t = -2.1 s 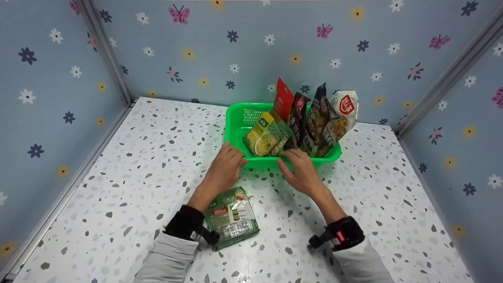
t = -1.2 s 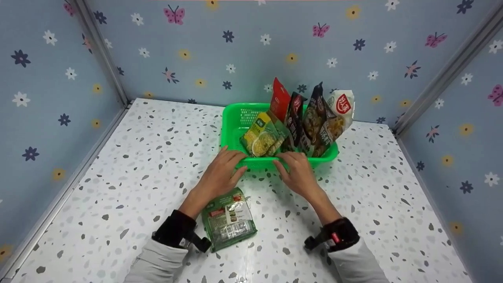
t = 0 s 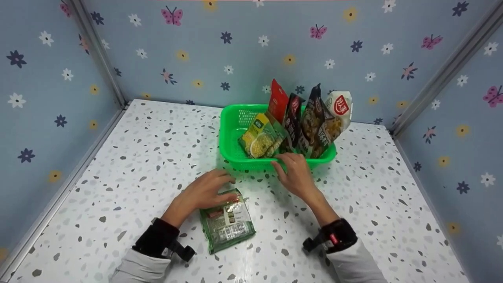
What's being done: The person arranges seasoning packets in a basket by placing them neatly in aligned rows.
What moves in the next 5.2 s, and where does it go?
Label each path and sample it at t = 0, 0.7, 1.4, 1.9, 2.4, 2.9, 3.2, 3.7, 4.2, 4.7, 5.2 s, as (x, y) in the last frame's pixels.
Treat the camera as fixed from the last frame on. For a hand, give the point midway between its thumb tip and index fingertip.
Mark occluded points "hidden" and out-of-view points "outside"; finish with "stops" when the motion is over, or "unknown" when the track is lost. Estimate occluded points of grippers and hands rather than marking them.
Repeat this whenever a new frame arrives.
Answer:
green and orange soup packet: (228, 220) (228, 221) (228, 220) (233, 215) (244, 209) (251, 192) (251, 193) (254, 190) (256, 188) (260, 178) (264, 166)
left hand: (230, 187) (229, 198) (228, 197) (238, 191) (248, 185) (253, 176) (254, 175) (254, 170) (255, 171) (253, 159) (261, 165)

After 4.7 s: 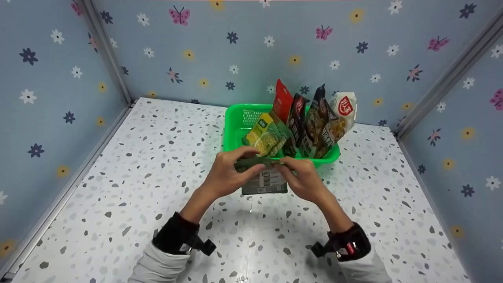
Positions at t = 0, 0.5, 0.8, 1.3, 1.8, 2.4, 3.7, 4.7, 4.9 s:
green and orange soup packet: (264, 177) (268, 164) (270, 163) (271, 161) (272, 158) (264, 144) (277, 158) (284, 154) (286, 152)
left hand: (257, 157) (265, 164) (267, 167) (267, 165) (266, 164) (253, 150) (264, 158) (264, 156) (261, 155)
right hand: (268, 163) (283, 152) (287, 151) (289, 149) (288, 147) (279, 147) (264, 157) (277, 148) (282, 145)

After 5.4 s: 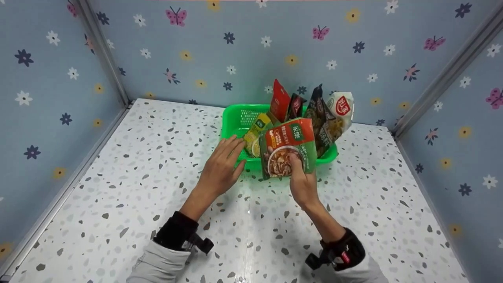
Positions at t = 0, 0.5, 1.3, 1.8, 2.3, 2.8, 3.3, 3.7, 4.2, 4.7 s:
green and orange soup packet: (288, 148) (288, 148) (293, 144) (293, 133) (274, 123) (254, 127) (249, 134) (249, 133) (248, 134) (255, 138)
left hand: (240, 148) (233, 154) stops
right hand: (289, 141) (290, 140) (293, 138) (294, 128) (267, 121) (248, 129) (246, 136) (246, 136) (250, 135) (262, 133)

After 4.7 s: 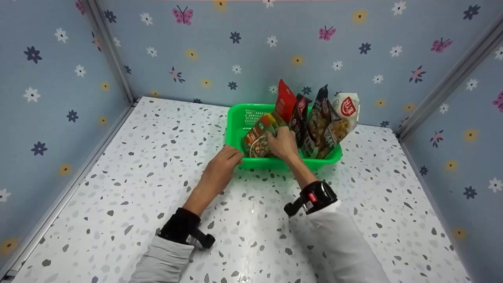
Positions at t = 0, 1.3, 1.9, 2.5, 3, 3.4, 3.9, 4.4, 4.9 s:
dark brown seasoning packet: (299, 119) (299, 119) (299, 119) (299, 119) (299, 119) (299, 119) (299, 119) (307, 127) (308, 129)
right hand: (267, 133) (270, 126) (270, 126) (272, 130) (271, 133) (271, 137) (276, 148) (295, 147) (310, 141)

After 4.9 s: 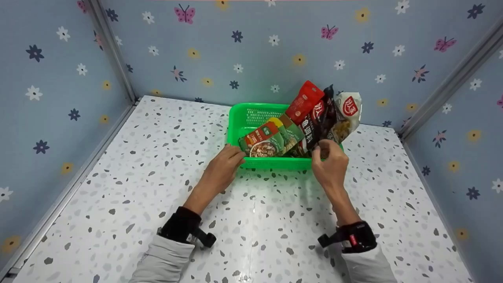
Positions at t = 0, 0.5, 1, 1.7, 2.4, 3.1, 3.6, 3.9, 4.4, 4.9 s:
green and orange soup packet: (265, 141) (265, 141) (265, 141) (263, 142) (247, 135) (237, 134) stops
yellow and green soup packet: (284, 127) (284, 127) (284, 127) (277, 127) (256, 140) (260, 135) (259, 134) (252, 137) (246, 140) (246, 140)
right hand: (312, 141) (310, 136) (289, 129) (287, 120) (249, 123) (260, 122) (255, 130) (246, 138) (252, 127) (284, 122)

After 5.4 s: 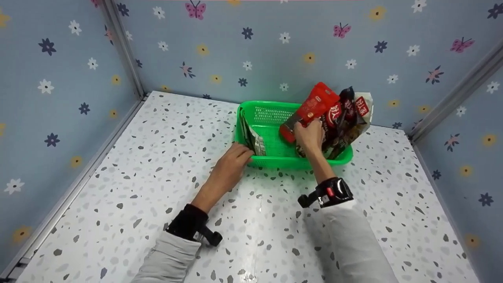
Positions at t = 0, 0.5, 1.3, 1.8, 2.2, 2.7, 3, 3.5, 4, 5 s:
red seasoning packet: (310, 111) (305, 116) (288, 126) (289, 126) (288, 124) (291, 105) (290, 109) (286, 110) (286, 111) (291, 110)
right hand: (295, 120) (306, 107) (290, 128) (300, 121) (290, 118) (289, 106) (288, 110) (283, 113) (282, 116) (293, 120)

